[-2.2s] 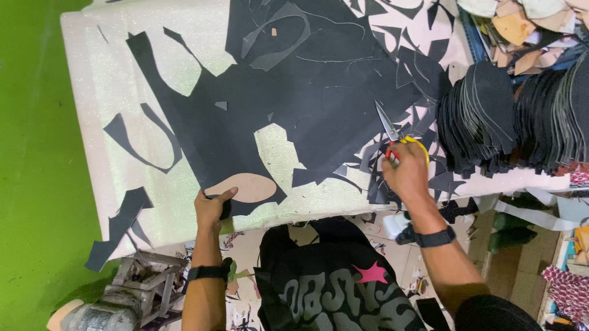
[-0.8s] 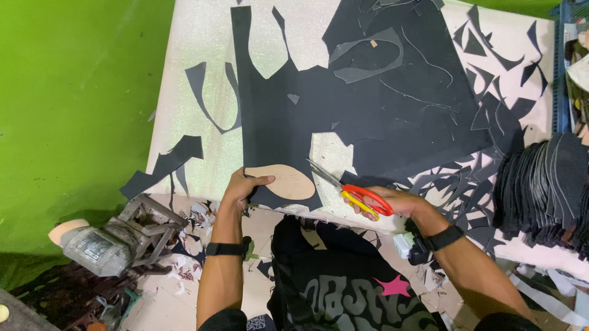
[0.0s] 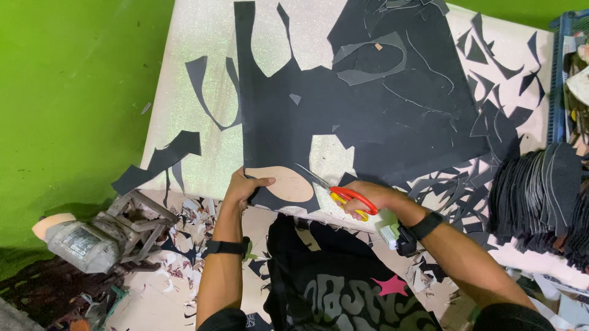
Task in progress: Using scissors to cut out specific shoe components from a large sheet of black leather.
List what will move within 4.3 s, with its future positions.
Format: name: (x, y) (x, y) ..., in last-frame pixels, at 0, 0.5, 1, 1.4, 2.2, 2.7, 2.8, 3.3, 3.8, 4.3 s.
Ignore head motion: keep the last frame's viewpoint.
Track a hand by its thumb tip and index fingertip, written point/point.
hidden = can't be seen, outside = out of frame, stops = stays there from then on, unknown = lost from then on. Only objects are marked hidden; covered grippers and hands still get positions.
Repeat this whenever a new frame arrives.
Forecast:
scissors with red and yellow handles: (332, 189) (335, 190) (334, 192) (329, 184) (329, 180) (329, 179) (330, 180) (330, 182) (324, 174) (323, 175)
right hand: (348, 211)/(348, 211) (344, 206)/(352, 208) (334, 211)/(336, 207) (332, 188)/(335, 204) (329, 191)/(351, 196) (331, 188)/(355, 191) (331, 189)/(351, 192) (330, 185)/(339, 200) (317, 178)/(335, 192) (320, 192)/(346, 190)

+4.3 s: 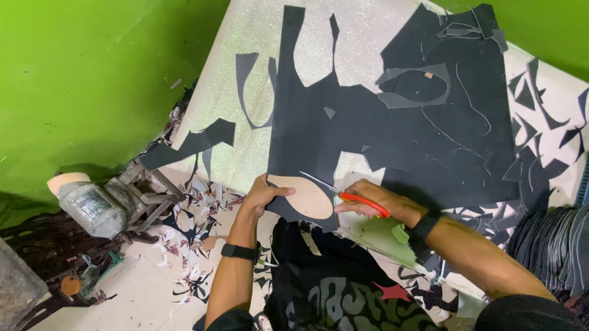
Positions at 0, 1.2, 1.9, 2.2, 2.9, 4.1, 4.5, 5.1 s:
scissors with red and yellow handles: (341, 193) (391, 211) (376, 243) (384, 249) (411, 266) (426, 190) (441, 198) (371, 271)
large black leather sheet: (379, 129) (379, 140) (386, 161) (388, 165) (386, 182) (376, 141) (380, 146) (373, 135)
tan teardrop-shaped pattern template: (305, 196) (306, 198) (333, 217) (341, 221) (360, 248) (385, 205) (377, 201) (377, 201)
left hand: (293, 194)/(285, 180) (294, 197)/(289, 183) (320, 221)/(314, 204) (326, 228)/(321, 212) (305, 167)/(306, 157) (352, 228)/(357, 221) (352, 219)/(363, 209) (332, 225)/(330, 216)
right hand: (335, 210)/(361, 212) (389, 223)/(393, 231) (351, 236)/(355, 231) (352, 236)/(359, 234) (374, 261)/(384, 255) (401, 209)/(429, 200) (431, 208)/(444, 212) (364, 282)/(354, 277)

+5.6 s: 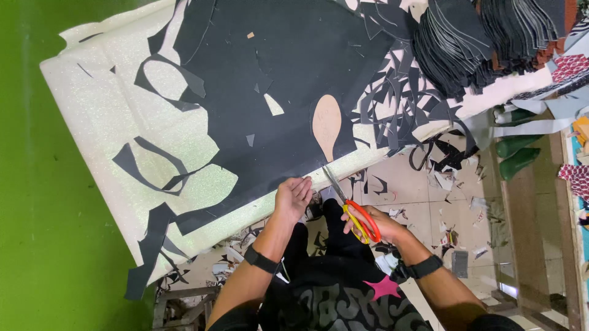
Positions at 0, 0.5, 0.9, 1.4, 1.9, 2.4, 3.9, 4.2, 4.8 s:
scissors with red and yellow handles: (346, 202) (336, 199) (335, 195) (334, 182) (329, 187) (332, 192) (318, 137) stops
large black leather sheet: (267, 96) (263, 96) (264, 97) (268, 96) (266, 98) (268, 100) (248, 82) stops
left hand: (296, 179)/(303, 178) (298, 181)/(300, 178) (301, 174)/(301, 173) (305, 169)/(307, 167) (304, 170)/(305, 174) (307, 172)/(307, 176) (292, 136)/(293, 134) stops
right hand: (350, 207)/(344, 220) (340, 208)/(338, 217) (339, 205)/(334, 210) (336, 190)/(328, 198) (327, 203)/(327, 206) (326, 206)/(330, 210) (311, 140)/(321, 158) (309, 140)/(321, 157) (311, 143)/(321, 153)

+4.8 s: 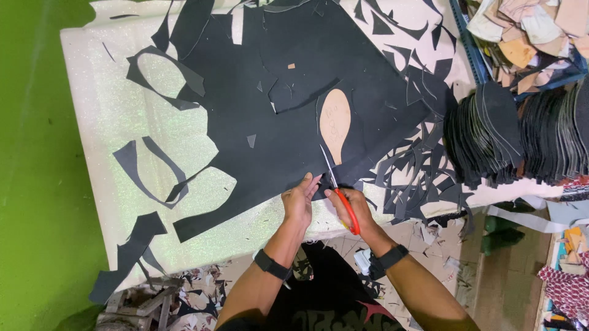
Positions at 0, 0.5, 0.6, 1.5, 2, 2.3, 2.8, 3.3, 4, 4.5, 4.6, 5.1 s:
scissors with red and yellow handles: (336, 187) (332, 188) (333, 192) (331, 183) (329, 180) (329, 183) (329, 181) (331, 176) (403, 177) (384, 100) (378, 89) (347, 91)
large black leather sheet: (276, 107) (274, 106) (275, 107) (275, 105) (278, 105) (277, 105) (277, 104) (277, 106) (284, 101) (288, 101) (286, 99) (281, 106)
left hand: (310, 174)/(310, 171) (306, 177)/(303, 173) (305, 172)/(302, 172) (303, 177)/(305, 173) (307, 177)/(309, 181) (306, 178)/(308, 185) (310, 181)/(311, 186) (310, 182)/(308, 188) (304, 175)/(305, 176) (337, 173)/(334, 167) (340, 170)/(331, 165) (341, 170)/(325, 165)
right hand: (327, 193)/(332, 203) (324, 196)/(334, 206) (325, 199)/(331, 211) (349, 175)/(324, 206) (330, 178)/(318, 197) (323, 180)/(321, 204) (323, 179)/(322, 201) (325, 178)/(325, 200) (394, 190)/(409, 197) (389, 119)/(394, 112) (384, 108)/(388, 101) (354, 111)/(358, 95)

